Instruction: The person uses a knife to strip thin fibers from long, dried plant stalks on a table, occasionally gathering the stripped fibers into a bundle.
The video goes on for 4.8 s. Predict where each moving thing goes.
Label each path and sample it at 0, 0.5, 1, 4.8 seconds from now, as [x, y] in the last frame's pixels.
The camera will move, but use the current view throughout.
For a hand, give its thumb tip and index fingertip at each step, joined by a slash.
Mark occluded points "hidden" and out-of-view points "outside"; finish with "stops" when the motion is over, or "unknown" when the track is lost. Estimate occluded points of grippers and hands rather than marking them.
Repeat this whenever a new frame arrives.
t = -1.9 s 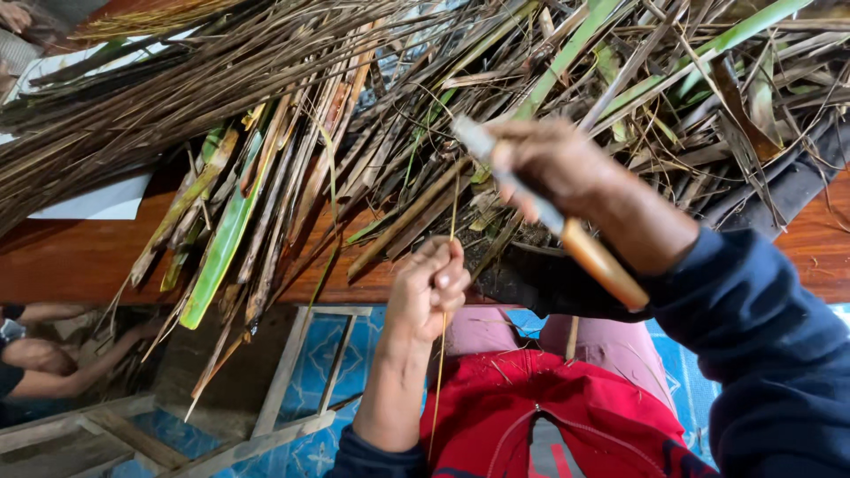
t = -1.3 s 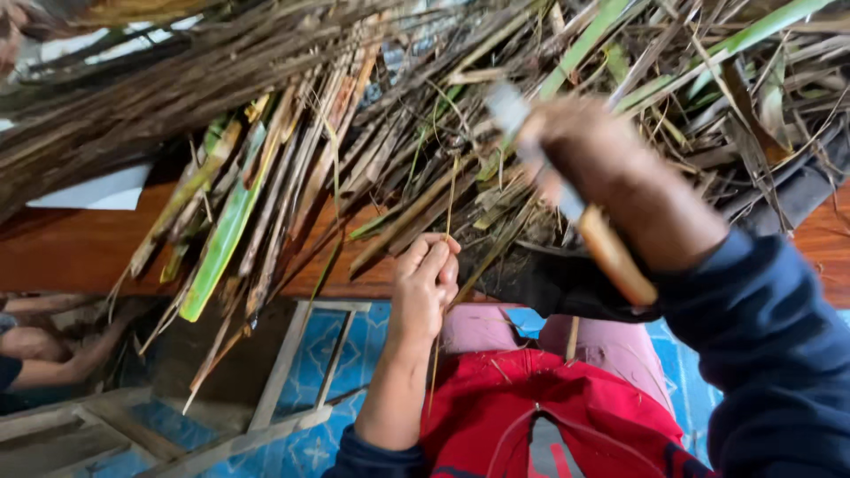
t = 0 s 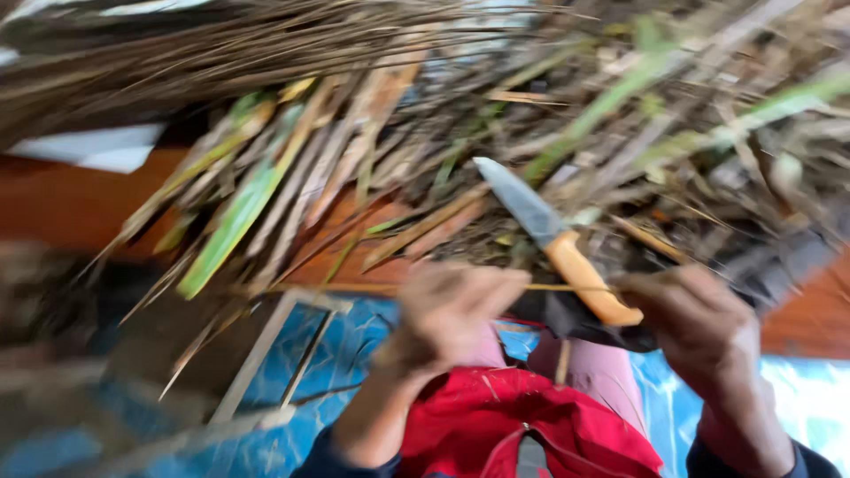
thin yellow stripped stalk: [551, 287] [814, 292] outside hidden
left hand: [506, 293]/[525, 282] [377, 257]/[349, 224] [461, 273]/[453, 251] [446, 235]/[411, 199]
right hand: [643, 289]/[617, 288] outside outside unknown

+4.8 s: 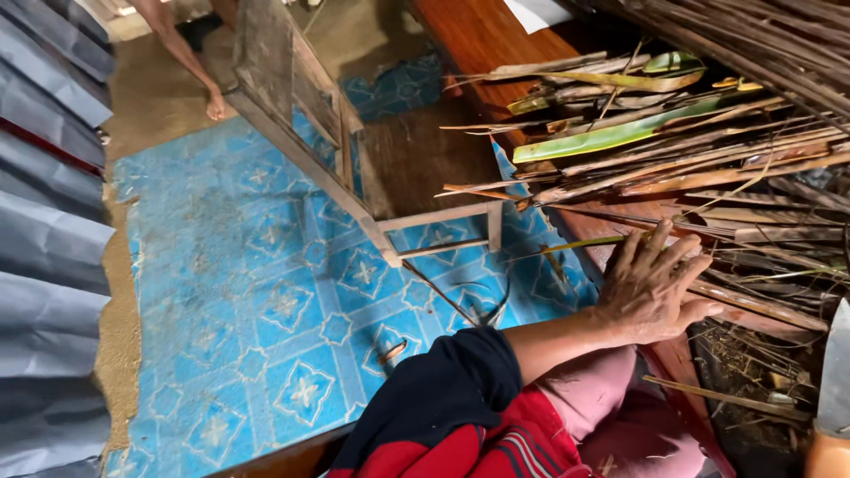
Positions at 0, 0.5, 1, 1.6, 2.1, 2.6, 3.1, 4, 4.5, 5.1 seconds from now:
knife with orange handle: [834, 405] outside outside outside outside outside outside outside outside outside
long brown dried stalk: hidden hidden hidden hidden [808, 251] outside outside outside outside outside
left hand: [717, 312]/[709, 255] [729, 332]/[717, 290] [693, 281]/[689, 249] [692, 137]/[710, 119] [708, 322]/[718, 313] outside outside [819, 453]/[829, 463] [784, 451]/[775, 430] [780, 419]/[769, 421]

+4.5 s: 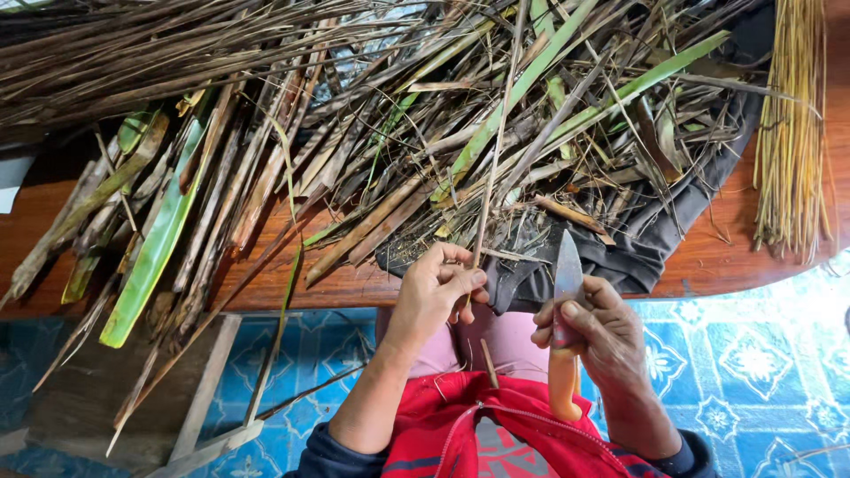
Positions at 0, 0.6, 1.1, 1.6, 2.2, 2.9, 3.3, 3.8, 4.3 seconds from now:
knife with orange handle: [566, 328] [564, 327] [560, 327] [558, 329] [562, 339] [564, 344] [599, 325] [624, 281] [615, 289]
long brown dried stalk: [497, 159] [490, 151] [498, 137] [490, 174] [333, 286] [65, 176] [148, 172] [245, 113] [246, 126]
left hand: [485, 277]/[475, 265] [465, 263]/[466, 267] [467, 266]/[471, 267] [462, 286]/[464, 287] [271, 300]/[276, 288] [73, 398]/[74, 376] [154, 347]/[145, 336] [226, 277]/[221, 264] [229, 270]/[225, 257]
right hand: [567, 305]/[563, 282] [561, 304]/[555, 293] [553, 302]/[549, 296] [552, 305]/[545, 300] [558, 315]/[551, 305] [561, 320]/[556, 309] [606, 300]/[606, 293] [631, 254]/[637, 241] [612, 253]/[614, 244]

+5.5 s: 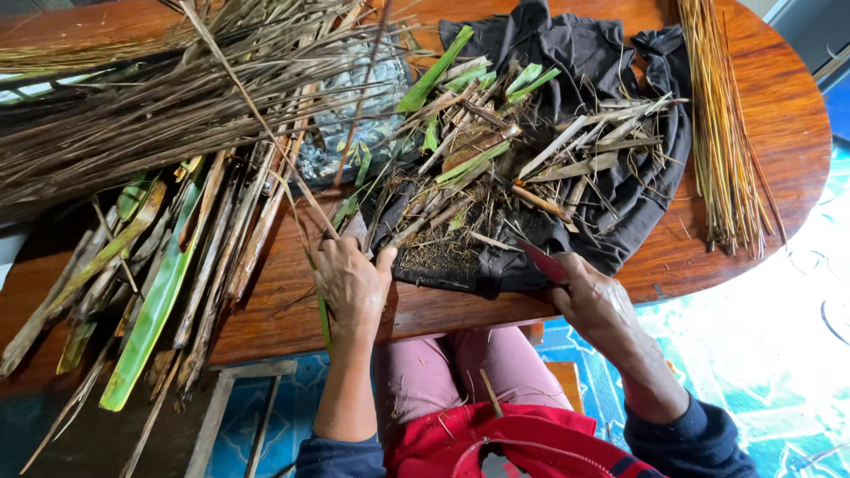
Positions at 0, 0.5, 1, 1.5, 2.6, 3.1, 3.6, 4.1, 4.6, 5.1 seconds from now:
knife with orange handle: [574, 285] [577, 320] [582, 327] [574, 322] [681, 331] [756, 174] [759, 164] [741, 166] [728, 151] [764, 158]
long brown dried stalk: [263, 126] [251, 126] [211, 134] [367, 159] [431, 159] [444, 137] [446, 140] [447, 149] [438, 157] [441, 165]
bundle of yellow stripped fibers: [720, 126] [720, 126] [720, 126] [720, 126] [720, 126] [720, 126] [739, 132] [724, 122] stops
black cloth: [545, 159] [545, 177] [546, 184] [544, 171] stops
left hand: [390, 251]/[360, 248] [349, 263]/[330, 270] [295, 288]/[305, 291] [392, 310]/[400, 306] [422, 283]/[431, 290] [425, 284]/[431, 290] [427, 286]/[434, 291] stops
right hand: [555, 292]/[555, 265] [554, 321]/[550, 296] [561, 329]/[560, 307] [562, 325]/[555, 313] [695, 295]/[682, 297] [752, 174]/[764, 165] [736, 166]/[733, 163] [689, 139]/[740, 151] [690, 156]/[734, 136] [728, 170]/[765, 145]

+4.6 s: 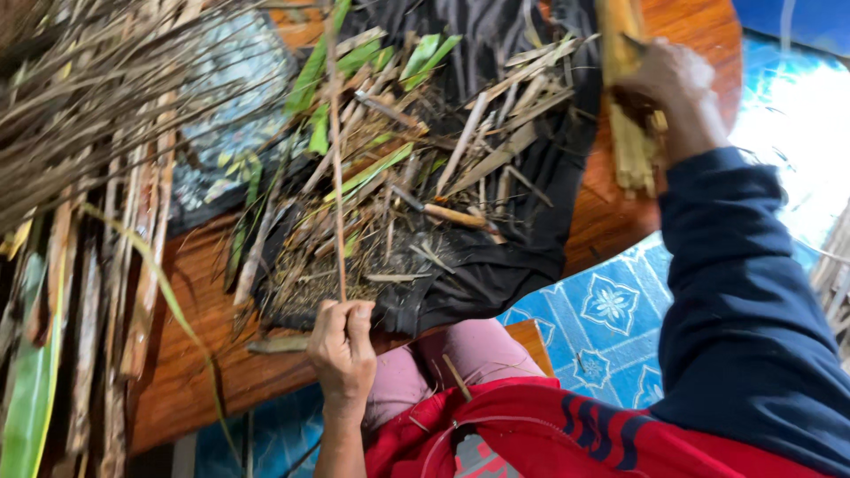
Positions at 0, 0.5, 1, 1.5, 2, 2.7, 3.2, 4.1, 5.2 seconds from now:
knife with orange handle: [653, 77] [689, 80] [713, 81] [606, 144] [409, 253] [424, 268] [426, 276] [427, 236] [419, 286]
long brown dried stalk: [336, 153] [342, 161] [341, 162] [324, 171] [278, 146] [292, 126] [328, 133] [320, 131] [282, 153]
bundle of yellow stripped fibers: [627, 80] [628, 97] [615, 126] stops
left hand: [359, 305]/[369, 305] [364, 305]/[369, 308] [361, 304]/[369, 306] [328, 305]/[325, 284] [306, 253]/[307, 235] [307, 219]/[321, 211] [314, 227]/[336, 233] [318, 252]/[336, 261] [305, 254]/[307, 281]
right hand: [617, 89]/[658, 59] [656, 99]/[690, 65] [693, 65]/[706, 66] [574, 120]/[588, 84] [340, 212]/[305, 192] [357, 235]/[312, 193] [357, 247]/[301, 210] [365, 182]/[332, 148] [347, 265]/[308, 240]

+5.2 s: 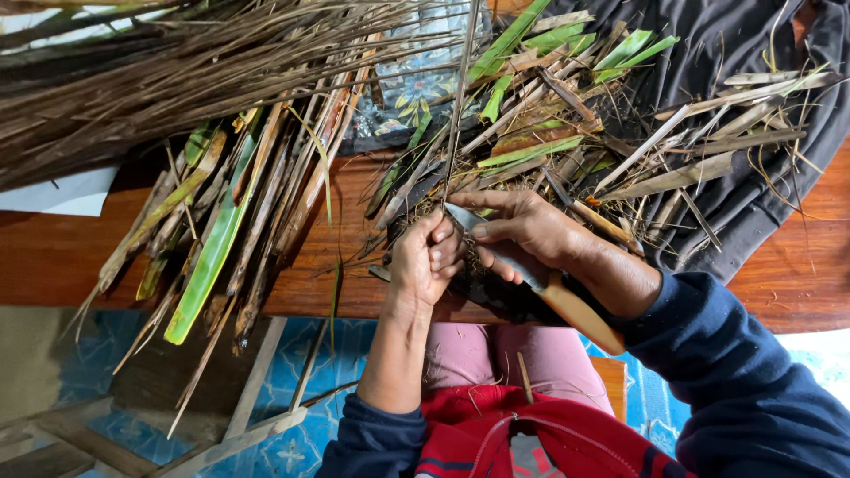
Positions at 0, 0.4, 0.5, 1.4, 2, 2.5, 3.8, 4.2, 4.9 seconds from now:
knife with orange handle: [537, 278] [536, 268] [539, 267] [535, 273] [529, 285] [534, 276] [531, 287] [563, 213] [532, 280]
long brown dried stalk: [458, 113] [511, 121] [515, 121] [483, 139] [478, 137] [477, 147] [499, 144] [506, 161] [492, 129]
left hand: [442, 210]/[436, 234] [477, 225]/[469, 244] [475, 222]/[468, 244] [454, 225]/[447, 246] [441, 237]/[436, 251] [443, 242]/[448, 258] [439, 238]/[443, 239] [441, 251]/[449, 247] [444, 230]/[455, 231]
right hand: [476, 233]/[450, 199] [482, 216]/[482, 214] [482, 213]/[493, 216] [480, 227]/[458, 218] [482, 238]/[453, 224] [485, 225]/[458, 195] [476, 239]/[467, 231] [533, 145]/[528, 136] [476, 233]/[447, 210]

